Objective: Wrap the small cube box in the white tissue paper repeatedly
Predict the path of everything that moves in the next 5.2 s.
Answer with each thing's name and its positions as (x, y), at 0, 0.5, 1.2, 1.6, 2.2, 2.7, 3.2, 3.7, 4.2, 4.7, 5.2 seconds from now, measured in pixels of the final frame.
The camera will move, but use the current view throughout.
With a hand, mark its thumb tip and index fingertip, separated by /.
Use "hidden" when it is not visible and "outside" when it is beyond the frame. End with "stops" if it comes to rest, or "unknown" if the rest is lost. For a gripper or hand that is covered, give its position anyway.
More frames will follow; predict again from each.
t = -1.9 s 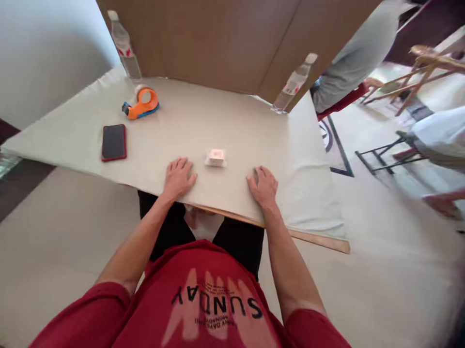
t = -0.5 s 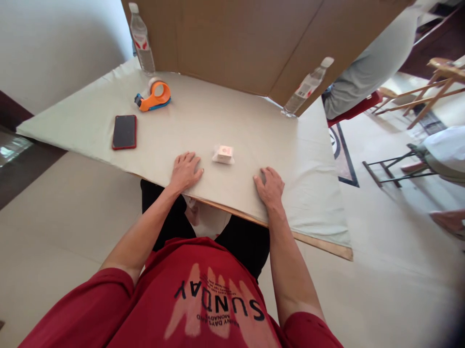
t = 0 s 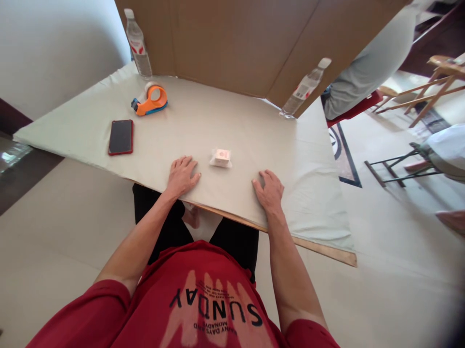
small cream cube box with red logo: (222, 158) (222, 158) (222, 158) (222, 158) (222, 158) (224, 162) (227, 161) (227, 162) (228, 164) stops
translucent white wrapping sheet: (221, 159) (221, 159) (221, 159) (221, 159) (220, 159) (222, 163) (225, 164) stops
left hand: (198, 175)/(197, 165) (197, 174)/(197, 165) (197, 175)/(198, 167) (197, 172)/(196, 162) (217, 162)/(211, 147) (220, 164)/(214, 151) (225, 166)/(222, 150) (224, 172)/(230, 145) (226, 172)/(230, 147) (228, 156)/(229, 151) (223, 154)/(227, 149)
right hand: (254, 180)/(257, 174) (254, 181)/(256, 174) (255, 182)/(257, 174) (231, 175)/(240, 154) (217, 169)/(225, 145) (222, 172)/(224, 150) (233, 156)/(228, 151) (227, 161)/(226, 160) (233, 147)/(234, 154) (243, 136)/(242, 145) (222, 156)/(234, 159)

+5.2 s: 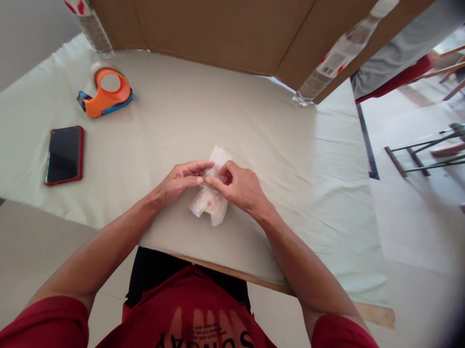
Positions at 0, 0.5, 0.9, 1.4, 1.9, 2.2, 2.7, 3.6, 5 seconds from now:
small cream cube box with red logo: (211, 203) (207, 183) (204, 184) (207, 179) (207, 179) (207, 179) (245, 155) (267, 158) (227, 161)
translucent white wrapping sheet: (214, 189) (215, 167) (212, 168) (211, 161) (208, 171) (207, 183) (210, 174) (207, 170) (207, 176)
left hand: (206, 179)/(214, 165) (196, 162)/(191, 152) (197, 166)/(192, 164) (171, 148)/(169, 139) (181, 160)/(184, 153) (192, 173)/(196, 165) (204, 199)/(204, 159) (201, 190)/(204, 165) (204, 199)/(206, 158)
right hand: (205, 179)/(223, 181) (233, 155)/(231, 165) (225, 159)/(223, 166) (253, 150)/(257, 144) (224, 195)/(214, 197) (216, 194)/(215, 196) (245, 163)/(246, 147) (205, 196)/(207, 168) (229, 171)/(229, 150)

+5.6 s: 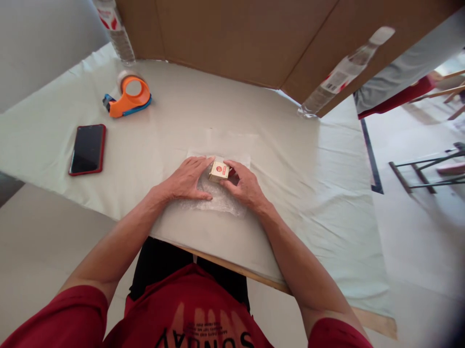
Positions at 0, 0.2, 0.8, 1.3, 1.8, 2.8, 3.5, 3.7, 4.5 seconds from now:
small cream cube box with red logo: (219, 171) (220, 170) (219, 171) (219, 171) (218, 170) (216, 183) hidden hidden hidden
translucent white wrapping sheet: (217, 175) (217, 175) (217, 175) (218, 170) (219, 161) (217, 174) (207, 173) (207, 173) (213, 171)
left hand: (211, 199)/(216, 159) (210, 198)/(217, 159) (212, 191)/(214, 156) (210, 186)/(214, 168) (214, 170)/(210, 170) (210, 177)/(206, 177) (199, 173)/(196, 168) (192, 170)/(186, 168) (193, 174)/(182, 174)
right hand: (221, 181)/(220, 163) (222, 180)/(221, 161) (226, 181)/(230, 159) (225, 191)/(220, 193) (224, 166)/(226, 169) (231, 171)/(231, 174) (213, 190)/(209, 179) (210, 188)/(208, 179) (211, 185)/(208, 180)

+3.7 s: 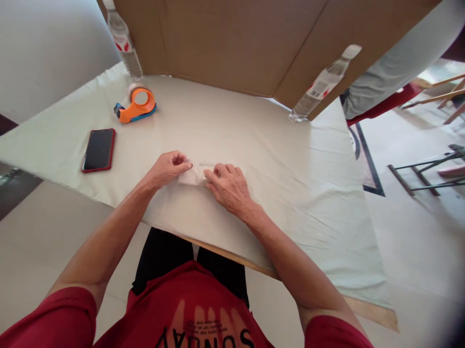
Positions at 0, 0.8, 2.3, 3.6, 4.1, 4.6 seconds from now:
translucent white wrapping sheet: (206, 168) (210, 167) (221, 164) (223, 170) stops
left hand: (192, 166)/(187, 165) (193, 171)/(183, 170) (204, 168)/(201, 167) (210, 179)/(211, 179) (210, 179)/(213, 175) (214, 179)/(213, 175)
right hand: (208, 184)/(207, 176) (209, 180)/(207, 177) (211, 183)/(206, 172) (235, 183)/(242, 174) (229, 177)/(240, 163) (228, 176)/(239, 159)

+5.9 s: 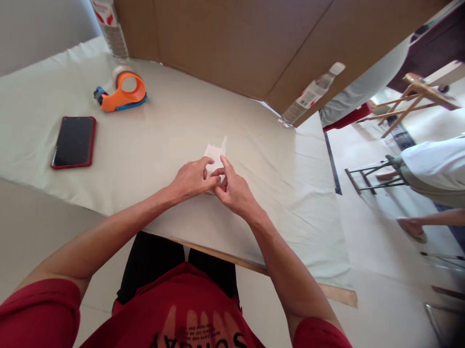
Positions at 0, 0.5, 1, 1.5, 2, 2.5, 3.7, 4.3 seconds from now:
translucent white wrapping sheet: (216, 164) (215, 169) (213, 169) (214, 168) (214, 166) (216, 166) (211, 186) (215, 183)
left hand: (214, 177)/(214, 166) (211, 179)/(215, 163) (212, 178)/(215, 173) (212, 178)/(214, 175) (211, 178)/(213, 177) (210, 177)/(208, 173) (202, 193)/(212, 176) (204, 190)/(212, 174)
right hand: (214, 187)/(216, 155) (228, 174)/(229, 156) (227, 168)/(224, 155) (213, 158)/(217, 158) (212, 152)/(214, 154) (216, 155)/(216, 152) (214, 197)/(211, 182) (222, 200)/(226, 190)

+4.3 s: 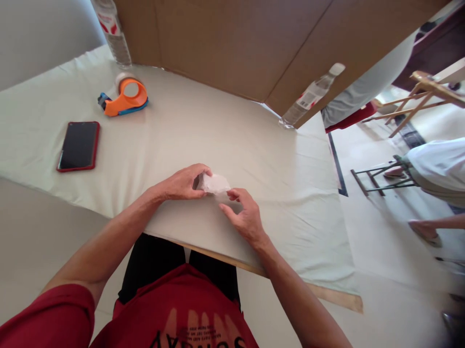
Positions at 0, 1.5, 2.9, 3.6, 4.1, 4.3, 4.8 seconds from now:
translucent white wrapping sheet: (214, 185) (213, 167) (213, 168) (216, 170) (214, 184) (211, 189) (212, 181)
left hand: (203, 191)/(211, 176) (201, 185)/(208, 183) (208, 182)/(217, 177) (208, 184)/(214, 178) (206, 183)/(208, 163) (204, 185)/(208, 175) (205, 189)/(209, 174)
right hand: (221, 202)/(225, 192) (219, 189)/(207, 185) (225, 168)/(221, 164) (214, 160)/(212, 163) (214, 181)/(205, 178) (209, 202)/(205, 180) (210, 187)/(207, 175)

